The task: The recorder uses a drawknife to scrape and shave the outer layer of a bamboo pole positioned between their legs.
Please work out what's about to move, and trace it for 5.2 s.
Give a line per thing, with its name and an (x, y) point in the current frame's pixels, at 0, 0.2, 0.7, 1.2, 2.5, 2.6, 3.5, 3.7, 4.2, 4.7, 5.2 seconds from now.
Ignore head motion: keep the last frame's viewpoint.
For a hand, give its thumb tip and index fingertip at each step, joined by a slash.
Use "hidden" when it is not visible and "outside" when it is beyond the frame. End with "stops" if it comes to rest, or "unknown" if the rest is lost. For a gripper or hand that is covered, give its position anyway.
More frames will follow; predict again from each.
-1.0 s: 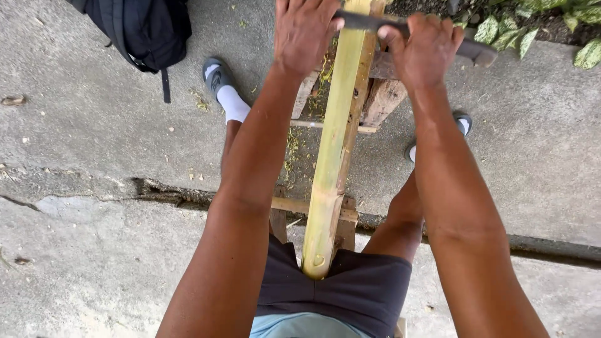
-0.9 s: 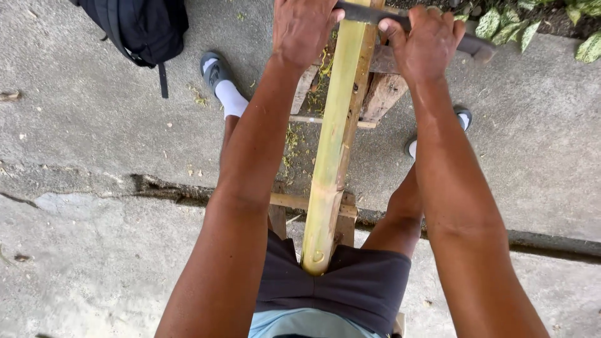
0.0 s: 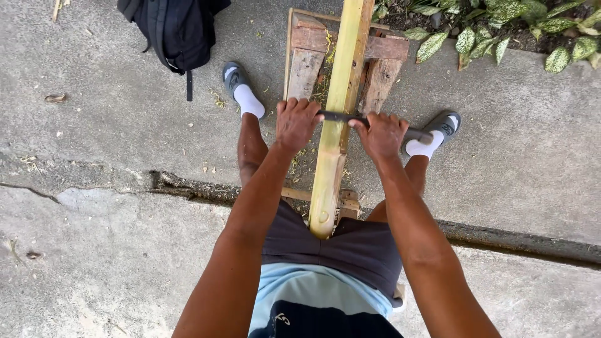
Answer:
long dark metal knife: (359, 119) (356, 130) (358, 124) (352, 182) (358, 110) (363, 87) (353, 146) (351, 144) (349, 202) (351, 188) (351, 169)
left hand: (324, 115)/(317, 112) (321, 128)/(317, 123) (321, 123)/(317, 117) (317, 174)/(311, 171) (323, 107)/(319, 105) (325, 88)/(320, 85) (316, 146)/(309, 143) (316, 144)/(310, 140) (311, 195)/(308, 189) (303, 180)/(303, 169) (304, 157)/(303, 153)
right hand: (351, 122)/(367, 129) (348, 134)/(366, 138) (350, 129)/(367, 134) (344, 180)/(362, 186) (354, 114)/(373, 121) (355, 93)/(376, 99) (344, 150)/(362, 149) (344, 148)/(362, 150) (356, 210)/(365, 203) (375, 195)/(380, 182) (369, 164)/(383, 178)

